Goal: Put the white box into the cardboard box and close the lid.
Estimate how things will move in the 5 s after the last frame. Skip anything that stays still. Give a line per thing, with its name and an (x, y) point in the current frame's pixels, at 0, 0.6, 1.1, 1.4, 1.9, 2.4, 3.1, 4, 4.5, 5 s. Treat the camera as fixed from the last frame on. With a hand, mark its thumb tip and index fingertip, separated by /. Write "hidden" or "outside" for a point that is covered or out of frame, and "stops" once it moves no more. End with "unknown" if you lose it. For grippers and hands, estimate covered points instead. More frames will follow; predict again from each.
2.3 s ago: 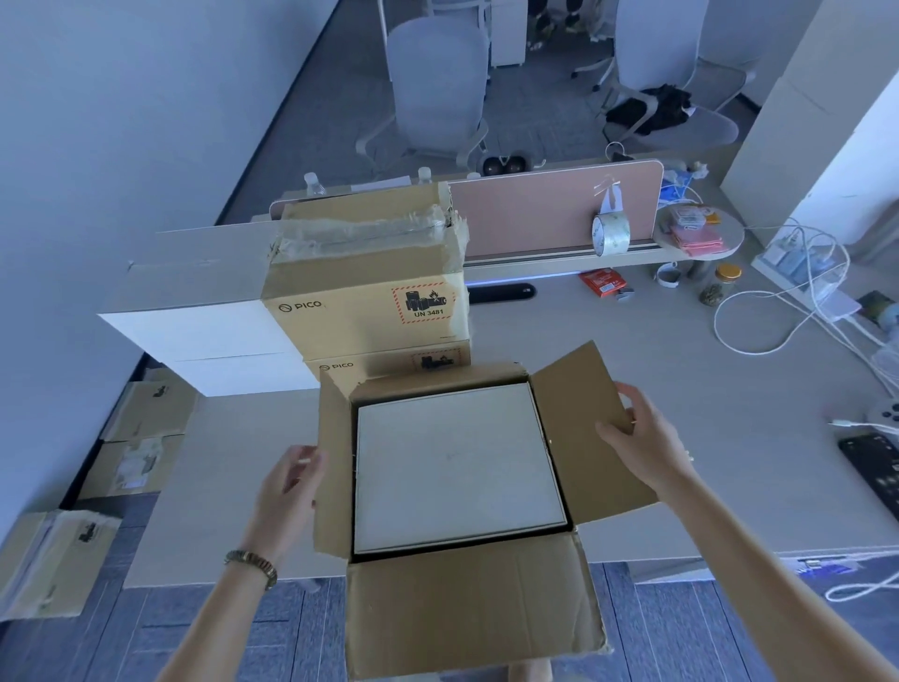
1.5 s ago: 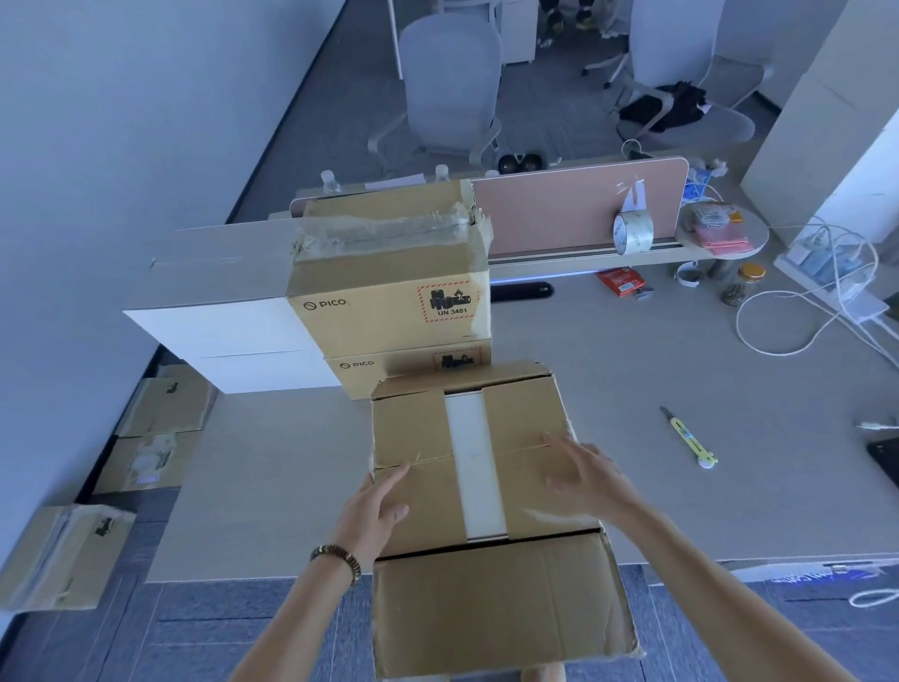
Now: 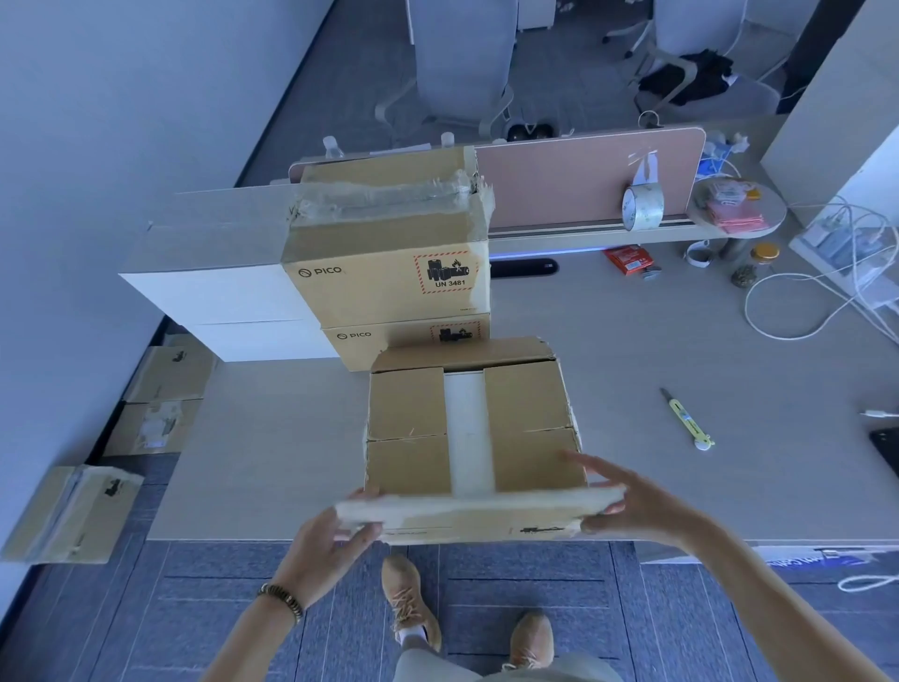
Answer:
brown cardboard box: (472, 447) (473, 445) (474, 451) (479, 456) (484, 480) (480, 469) (485, 471) (479, 455) (493, 432) (490, 424)
left hand: (384, 524)/(380, 497) (390, 468)/(367, 452) (397, 398)/(359, 382) (397, 343)/(377, 354) (401, 357)/(380, 368) (386, 367)/(384, 367) (408, 425)/(388, 409) (393, 409)/(386, 378) (413, 379)/(396, 344) (417, 373)/(398, 342)
right hand: (582, 533)/(561, 462) (560, 463)/(573, 438) (539, 390)/(566, 367) (521, 354)/(544, 341) (530, 371)/(556, 356) (536, 358)/(552, 343) (550, 397)/(547, 402) (546, 401)/(552, 366) (553, 375)/(556, 342) (549, 369)/(555, 335)

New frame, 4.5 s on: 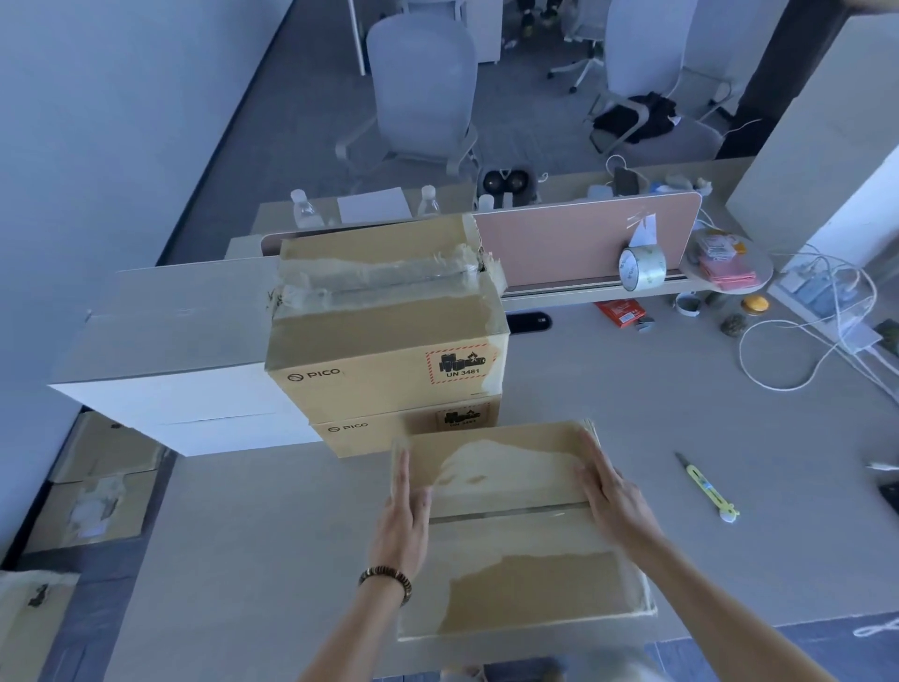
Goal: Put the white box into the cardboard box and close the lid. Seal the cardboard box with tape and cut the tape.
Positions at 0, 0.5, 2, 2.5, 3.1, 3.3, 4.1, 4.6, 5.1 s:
roll of clear packing tape: (642, 267) (642, 267) (642, 267) (638, 268) (653, 268) (658, 267) (684, 320) (619, 397) (498, 497)
left hand: (428, 488)/(405, 448) (431, 479)/(405, 441) (645, 262)/(635, 266) (641, 244)/(619, 246) (656, 224)/(657, 227) (658, 222)/(653, 223) (656, 258)/(650, 262) (556, 362)/(546, 376) (422, 488)/(420, 507)
right hand: (583, 468)/(581, 430) (576, 460)/(577, 419) (686, 270)/(677, 271) (659, 260)/(653, 262) (678, 248)/(685, 272) (691, 240)/(700, 266) (729, 275)/(718, 312) (631, 363)/(662, 386) (496, 478)/(524, 491)

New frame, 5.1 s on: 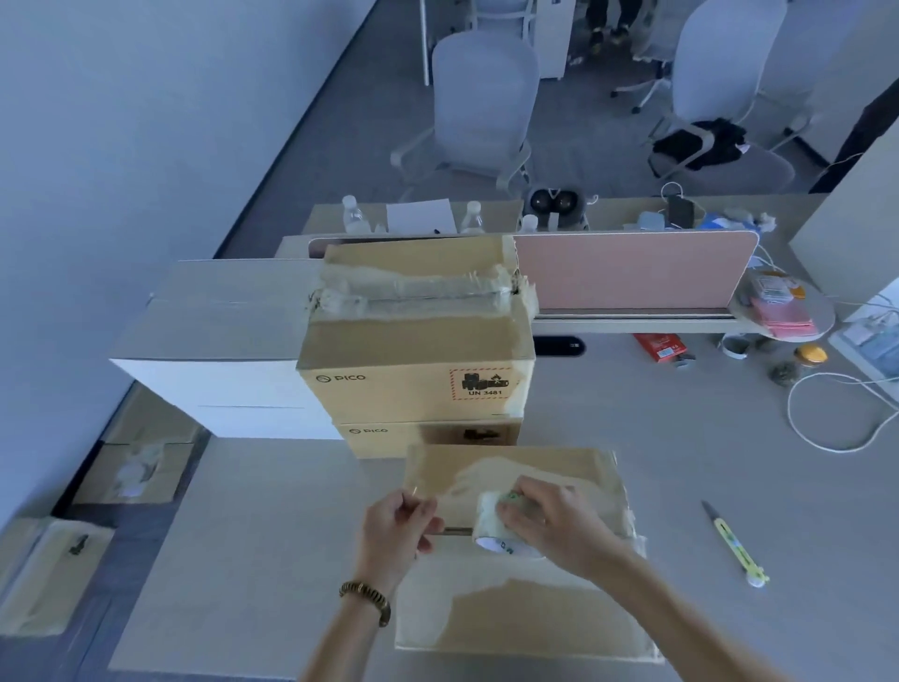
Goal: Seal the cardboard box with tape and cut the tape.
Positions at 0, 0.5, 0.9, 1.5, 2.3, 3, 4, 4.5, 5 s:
brown cardboard box: (520, 551) (520, 551) (520, 551) (520, 551) (520, 551) (541, 550) (527, 540) (521, 547) (520, 548)
roll of clear packing tape: (506, 525) (456, 532) (449, 529) (455, 527) (458, 526) (440, 519) (491, 520) (546, 519) (578, 520)
left hand: (430, 503)/(426, 522) (390, 519)/(387, 541) (364, 517)/(364, 535) (367, 520)/(365, 539) (406, 530)/(404, 552) (466, 562)/(401, 478) (461, 549)/(409, 479) stops
right hand: (504, 505)/(531, 523) (443, 521)/(481, 536) (441, 512)/(469, 534) (423, 514)/(452, 509) (424, 509)/(470, 521) (439, 495)/(461, 517) (484, 508)/(509, 528) (541, 507)/(586, 521) (565, 505)/(626, 514)

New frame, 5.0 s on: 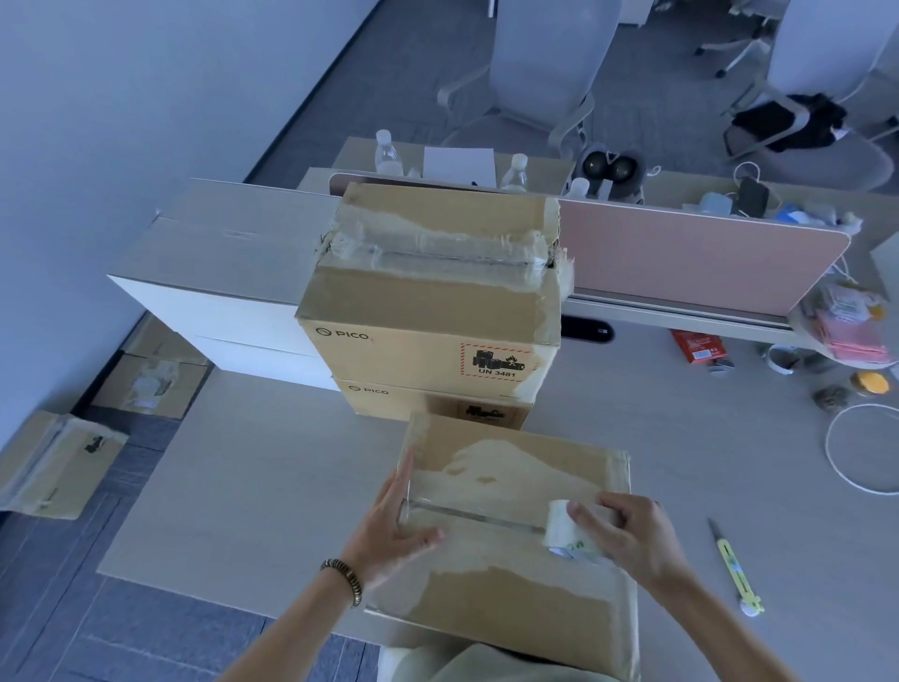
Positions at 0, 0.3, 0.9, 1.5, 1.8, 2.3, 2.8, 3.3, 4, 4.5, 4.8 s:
roll of clear packing tape: (577, 529) (612, 535) (616, 538) (611, 539) (615, 543) (648, 543) (648, 541) (668, 545) (694, 557) (713, 566) (734, 575)
left hand: (451, 530)/(410, 447) (454, 531)/(412, 446) (457, 535)/(410, 448) (549, 578)/(489, 483) (548, 575)/(509, 483) (550, 575)/(506, 478) (594, 588)/(534, 496) (618, 592)/(588, 500) (672, 596)/(627, 495) (646, 597)/(622, 502) (645, 600)/(629, 503)
right hand: (566, 510)/(632, 532) (581, 516)/(647, 539) (592, 509)/(646, 545) (605, 523)/(643, 549) (617, 522)/(644, 542) (617, 531)/(684, 554) (636, 505)/(679, 545) (641, 528)/(710, 558) (668, 531)/(721, 558) (706, 550)/(740, 561) (713, 556)/(752, 569)

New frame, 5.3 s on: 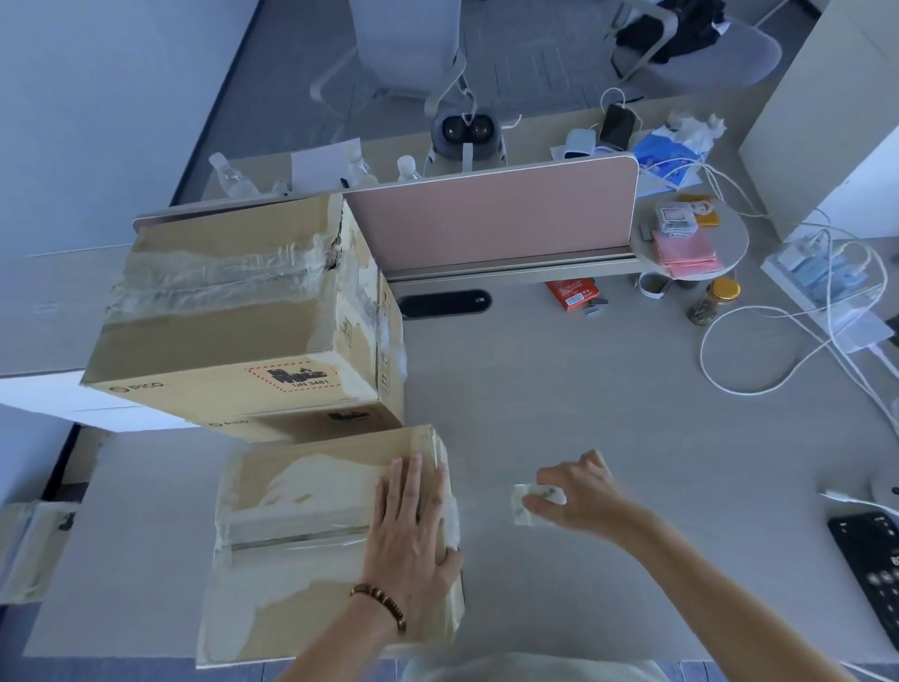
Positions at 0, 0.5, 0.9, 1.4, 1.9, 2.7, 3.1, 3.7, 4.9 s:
brown cardboard box: (334, 540) (333, 544) (335, 543) (327, 533) (375, 513) stops
roll of clear packing tape: (539, 505) (555, 500) (559, 503) (542, 501) (542, 505) (552, 505) (551, 505) (552, 505) (543, 508)
yellow utility knife: (612, 505) (612, 505) (612, 505) (612, 505) (612, 505) (617, 496) (611, 491) (539, 545) (484, 517)
left hand: (453, 563)/(438, 475) (452, 553)/(433, 468) (455, 554)/(434, 471) (458, 569)/(433, 484) (502, 495)/(512, 474) (522, 501)/(525, 499) (520, 498)/(526, 503) (523, 498)/(521, 498) (516, 501)/(516, 502)
right hand: (524, 491)/(549, 497) (523, 496)/(572, 489) (547, 492)/(569, 498) (526, 495)/(558, 477) (527, 492)/(564, 491) (615, 508)/(624, 500) (618, 512)/(613, 502) (546, 566)/(528, 549) (498, 527)/(491, 541)

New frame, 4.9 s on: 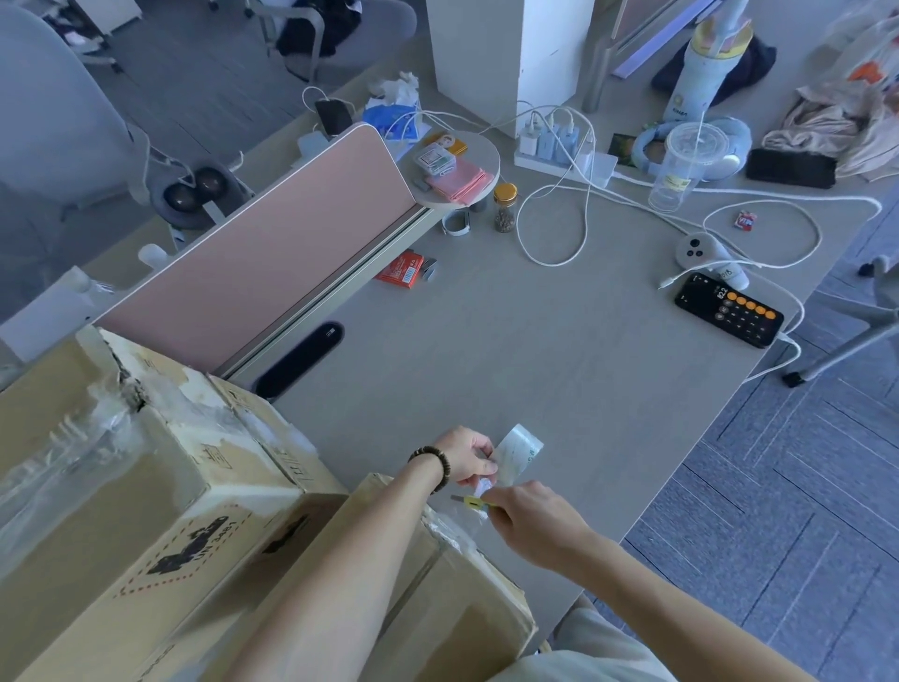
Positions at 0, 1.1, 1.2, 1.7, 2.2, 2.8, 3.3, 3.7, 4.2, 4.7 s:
roll of clear packing tape: (514, 454) (516, 454) (516, 453) (514, 455) (510, 458) (507, 445) (485, 367) (450, 287) (406, 221) (376, 210)
yellow utility knife: (479, 505) (522, 511) (533, 499) (542, 413) (524, 399) (536, 400) stops
left hand: (492, 468)/(493, 469) (491, 466)/(493, 468) (493, 466)/(494, 466) (486, 469)/(478, 459) (485, 470)/(476, 467) (480, 457)/(472, 451) (438, 363)/(435, 363) (408, 270)/(391, 259) (366, 197)/(345, 196) (347, 177)/(329, 171)
right hand: (496, 501)/(500, 518) (541, 513)/(535, 520) (556, 501)/(553, 508) (560, 423)/(553, 421) (543, 407)/(542, 408) (503, 450)/(527, 438) (478, 365)/(500, 366) (442, 288)/(470, 287) (398, 220)/(432, 237) (369, 206)/(401, 232)

